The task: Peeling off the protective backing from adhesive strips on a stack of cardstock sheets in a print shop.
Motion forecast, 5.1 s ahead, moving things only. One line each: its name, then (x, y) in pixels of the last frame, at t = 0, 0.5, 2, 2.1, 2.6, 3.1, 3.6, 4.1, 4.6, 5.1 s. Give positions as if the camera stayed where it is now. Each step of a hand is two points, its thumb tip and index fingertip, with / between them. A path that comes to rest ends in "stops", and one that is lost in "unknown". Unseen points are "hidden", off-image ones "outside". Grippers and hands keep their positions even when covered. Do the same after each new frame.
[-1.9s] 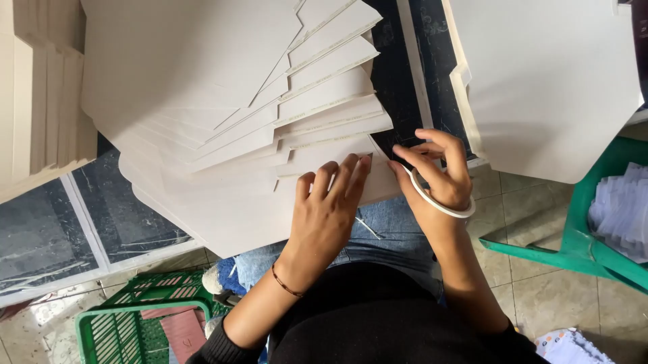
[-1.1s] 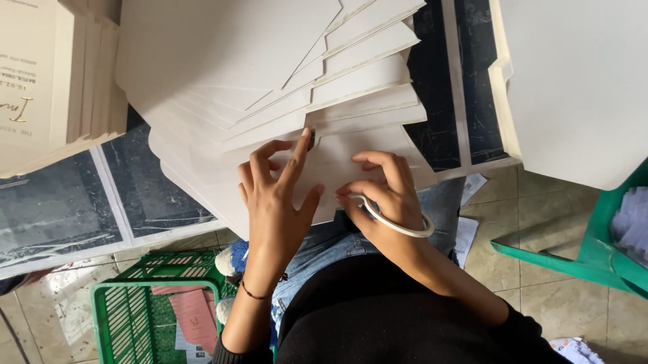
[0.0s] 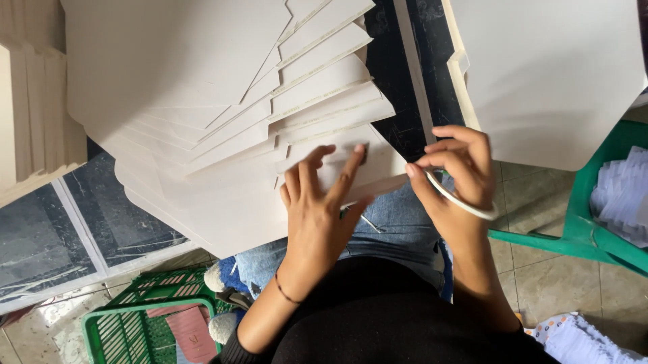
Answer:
thin white tape roll: (460, 199) (439, 181) (441, 199) (464, 187) (461, 187) (448, 181) (435, 212) (361, 212) (415, 191) (445, 180)
small metal blade: (363, 155) (316, 134) (287, 148) (288, 149) (362, 142) (276, 115) (382, 141) (265, 137) (268, 141) (307, 138)
left hand: (365, 200)/(361, 148) (293, 171)/(315, 129) (304, 199)/(282, 144) (304, 199)/(283, 145) (364, 187)/(361, 137) (248, 165)/(267, 115) (358, 168)/(380, 141) (287, 192)/(258, 134) (293, 194)/(261, 136) (320, 183)/(300, 132)
right hand: (408, 161)/(417, 166) (387, 156)/(389, 149) (386, 172)/(399, 172) (409, 159)/(423, 161) (407, 157)/(424, 162) (399, 151)/(404, 149) (390, 172)/(391, 170) (306, 195)/(305, 194) (357, 176)/(368, 171) (393, 159)/(404, 165)

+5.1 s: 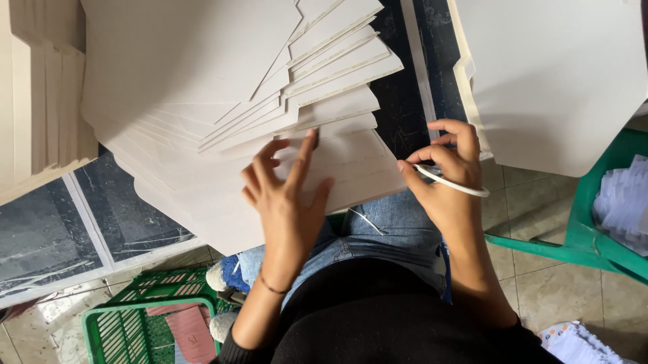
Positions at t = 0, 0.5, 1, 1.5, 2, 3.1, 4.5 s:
thin white tape roll: (452, 183) (443, 181) (429, 218) (381, 231) (477, 199) (448, 220) (474, 202)
small metal blade: (316, 139) (287, 109) (376, 148) (295, 162) (315, 167) (396, 157) (351, 164)
fanned white cardstock sheets: (253, 116) (261, 115) (257, 125) (260, 131) (259, 120) stops
left hand: (327, 183)/(311, 132) (254, 157)/(282, 108) (353, 177)/(377, 148) (314, 211)/(290, 158) (324, 210)/(314, 162) (368, 185)/(394, 160) (351, 202)/(348, 159)
right hand: (401, 162)/(411, 167) (392, 151)/(394, 152) (383, 179)/(384, 176) (325, 210)/(329, 207) (422, 171)/(436, 173) (404, 178)/(405, 179) (419, 172)/(434, 175)

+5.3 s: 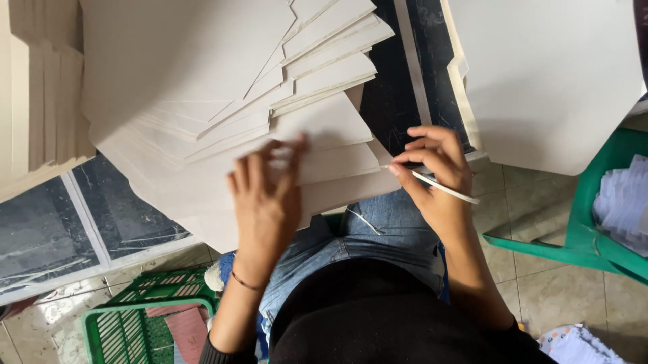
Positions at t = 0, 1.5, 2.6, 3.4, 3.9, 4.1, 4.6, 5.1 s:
thin white tape roll: (444, 188) (461, 192) (438, 204) (373, 223) (464, 190) (468, 190) (442, 186) (429, 221)
small metal blade: (305, 144) (301, 158) (375, 164) (297, 160) (338, 153) (367, 157) (324, 151) (376, 162)
left hand: (281, 182)/(304, 142) (310, 203)/(297, 154) (349, 197)/(372, 166) (312, 205)/(293, 155) (338, 196)/(335, 149) (367, 198)/(366, 151) (298, 181)/(323, 148) (345, 191)/(372, 161)
right hand: (392, 161)/(397, 161) (408, 170)/(419, 172) (394, 170)/(397, 170) (319, 204)/(327, 202) (411, 167)/(425, 169) (414, 166)/(428, 167) (393, 161)/(398, 162) (381, 192)/(384, 188)

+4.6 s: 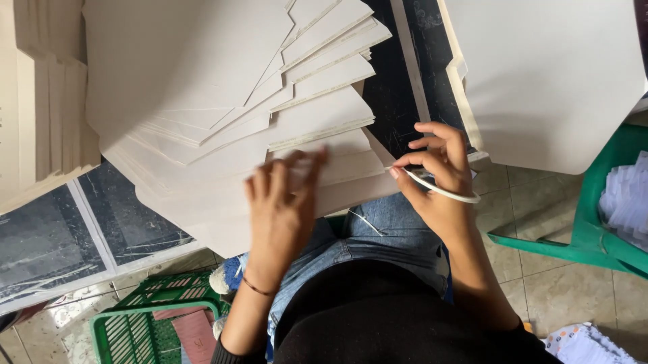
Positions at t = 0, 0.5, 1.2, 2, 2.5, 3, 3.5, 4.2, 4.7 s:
thin white tape roll: (443, 189) (431, 224) (396, 225) (481, 201) (441, 199) (401, 221) (390, 227) (480, 208) (441, 194)
small metal blade: (325, 156) (377, 166) (299, 163) (356, 164) (366, 166) (300, 148) (293, 159) (351, 164) (358, 162)
fanned white cardstock sheets: (253, 118) (252, 125) (254, 128) (254, 119) (253, 122) (253, 129) (252, 134) (253, 127) (252, 124)
left hand: (299, 186)/(324, 153) (347, 195)/(373, 165) (315, 209)/(294, 159) (334, 205)/(354, 164) (332, 195)/(363, 165) (301, 194)/(296, 144) (313, 210)/(287, 155) (334, 209)/(349, 161) (329, 193)/(355, 162)
right hand: (394, 164)/(399, 166) (383, 195)/(385, 192) (343, 202)/(350, 194) (423, 159)/(444, 172) (395, 168)/(399, 167) (355, 204)/(358, 201) (338, 202)/(342, 193) (423, 164)/(440, 171) (395, 161)/(396, 161)

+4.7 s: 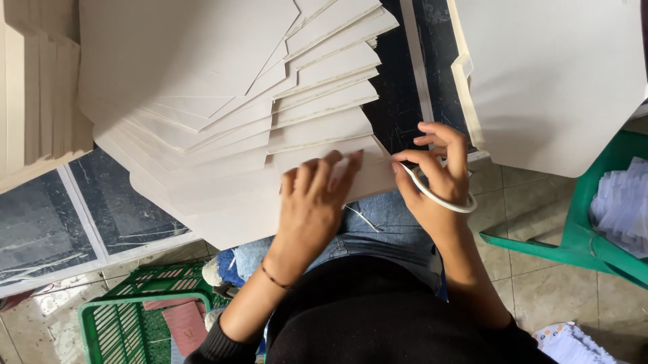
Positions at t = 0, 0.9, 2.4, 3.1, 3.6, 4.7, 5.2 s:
thin white tape roll: (442, 193) (375, 226) (440, 205) (374, 223) (468, 197) (442, 181) (443, 217)
small metal blade: (360, 158) (296, 157) (384, 158) (293, 157) (309, 155) (362, 164) (378, 159)
left hand: (329, 188)/(357, 157) (309, 207)/(292, 154) (357, 186)/(381, 161) (309, 207)/(289, 154) (321, 204)/(306, 150) (334, 194)/(358, 163) (350, 189)/(374, 161)
right hand: (398, 158)/(399, 158) (320, 206)/(323, 205) (396, 170)/(400, 172) (321, 204)/(326, 205) (413, 172)/(426, 173) (394, 158)/(402, 158) (396, 180)/(400, 179)

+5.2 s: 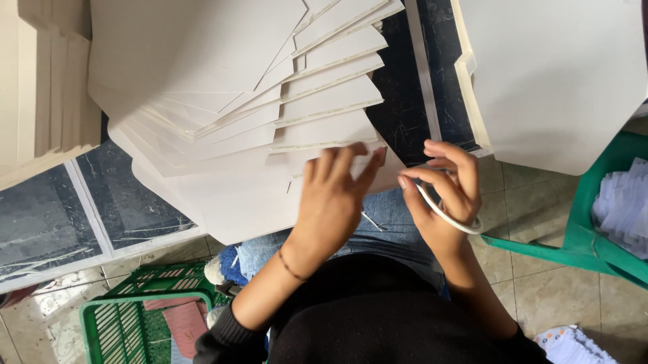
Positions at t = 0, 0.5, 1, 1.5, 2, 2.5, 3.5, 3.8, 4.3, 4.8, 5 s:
thin white tape roll: (449, 211) (374, 215) (464, 192) (483, 200) (442, 196) (387, 219) (470, 197) (462, 192) (443, 200) (381, 217) (378, 220)
small metal blade: (384, 155) (297, 153) (305, 154) (335, 148) (385, 156) (299, 143) (375, 153) (313, 128) (391, 148) (294, 153) (292, 149)
left hand: (355, 184)/(380, 156) (304, 201)/(292, 149) (313, 198)/(303, 150) (306, 192)/(334, 148) (358, 183)/(381, 160) (301, 189)/(295, 138) (374, 197)/(374, 148) (267, 182)/(310, 123) (366, 177)/(389, 150) (303, 200)/(291, 148) (311, 201)/(286, 143)
right hand: (402, 174)/(405, 174) (320, 200)/(324, 199) (411, 169)/(425, 172) (419, 161)/(439, 168) (398, 162)/(404, 164) (333, 203)/(337, 199) (417, 170)/(428, 171) (405, 158)/(417, 162) (397, 162)/(403, 163) (323, 205)/(328, 202) (324, 200)/(326, 197)

